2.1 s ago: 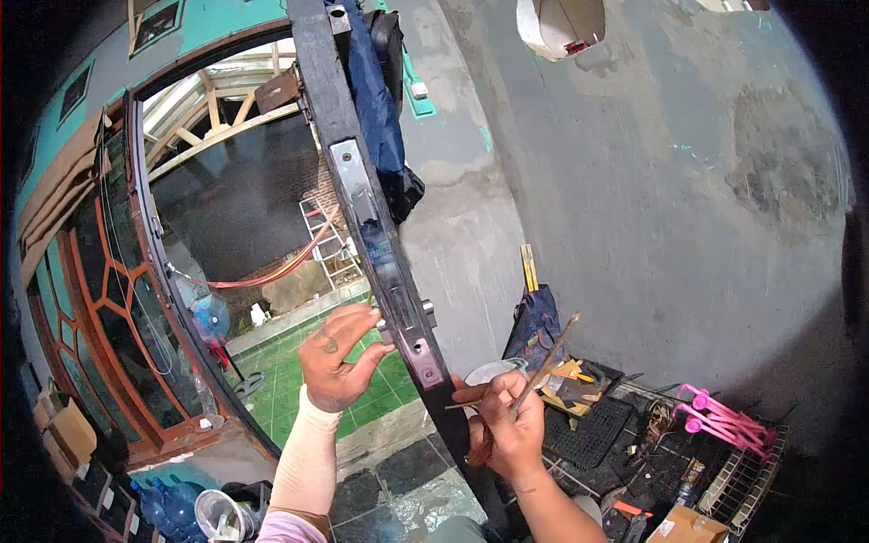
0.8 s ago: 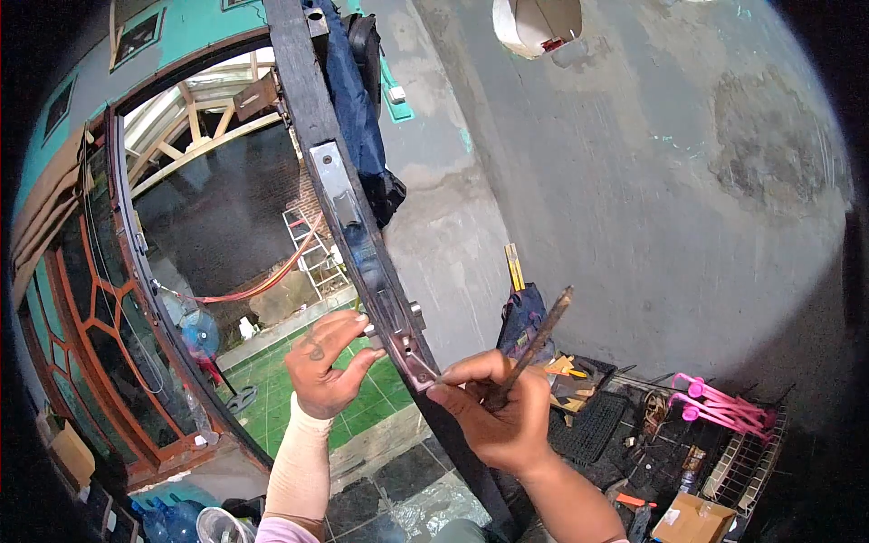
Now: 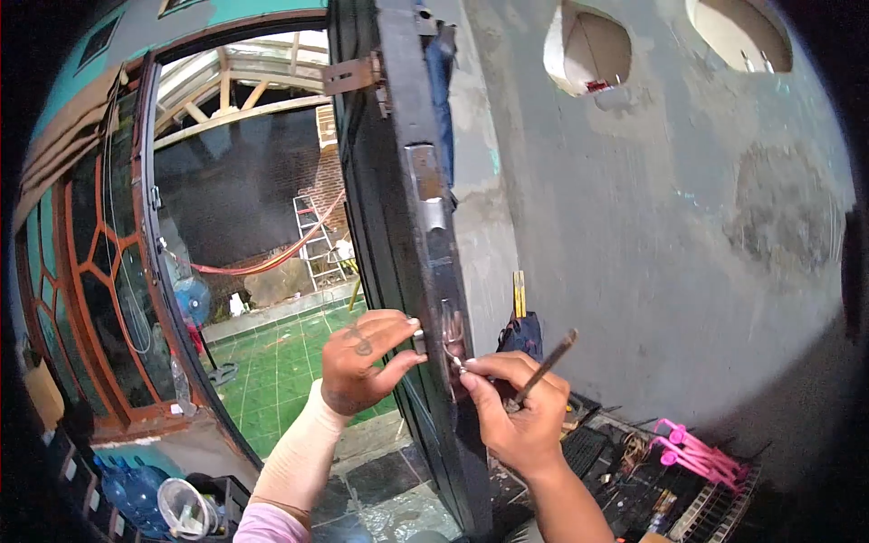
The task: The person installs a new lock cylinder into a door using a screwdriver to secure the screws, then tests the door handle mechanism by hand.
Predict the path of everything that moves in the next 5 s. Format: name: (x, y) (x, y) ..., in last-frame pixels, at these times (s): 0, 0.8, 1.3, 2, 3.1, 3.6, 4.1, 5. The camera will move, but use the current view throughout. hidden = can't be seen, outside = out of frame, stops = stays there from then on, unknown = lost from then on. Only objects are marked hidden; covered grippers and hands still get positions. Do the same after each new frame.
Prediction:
black paneled door: (401, 244) (387, 248) stops

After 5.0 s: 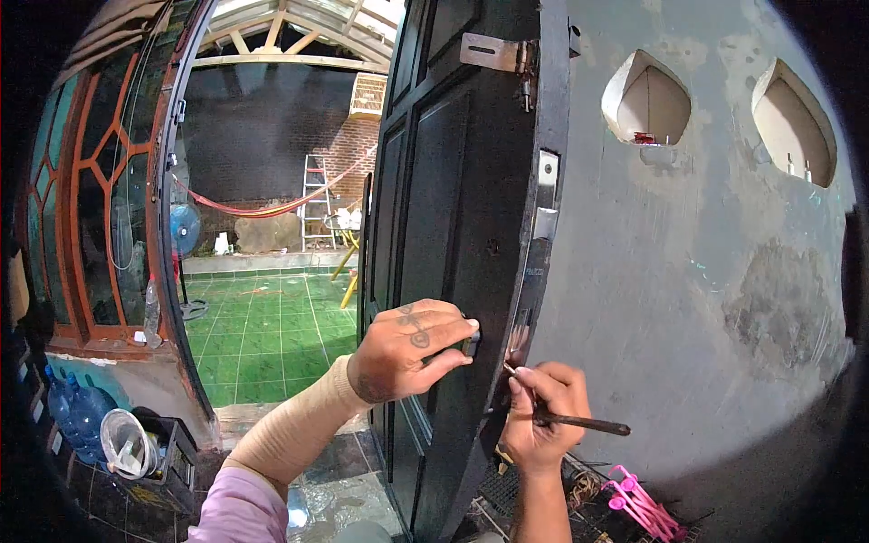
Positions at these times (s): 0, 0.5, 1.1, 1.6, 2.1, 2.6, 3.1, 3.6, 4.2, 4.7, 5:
long screwdriver: (559, 419) (550, 428) (555, 426) (553, 414) (541, 394) (542, 398) (531, 380) (531, 392) (527, 380) stops

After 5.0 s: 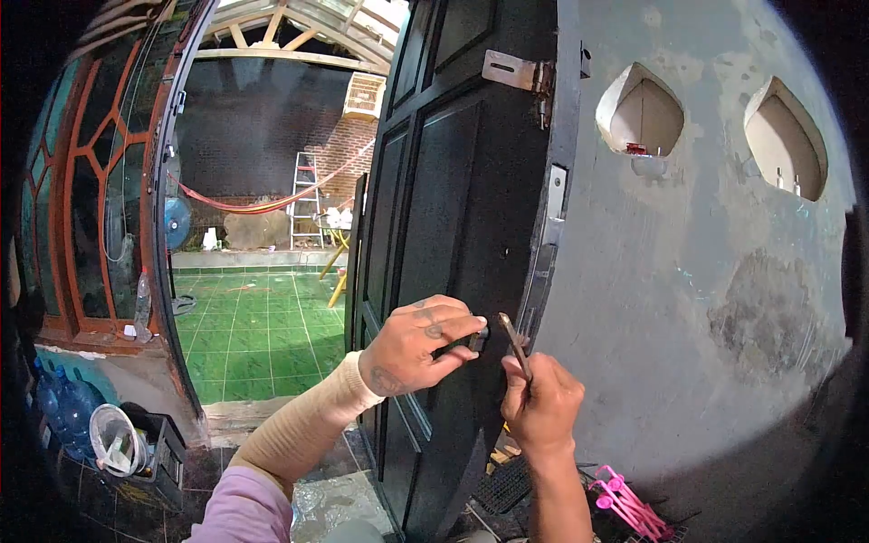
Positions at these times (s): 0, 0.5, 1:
long screwdriver: (525, 369) (527, 373) (531, 386)

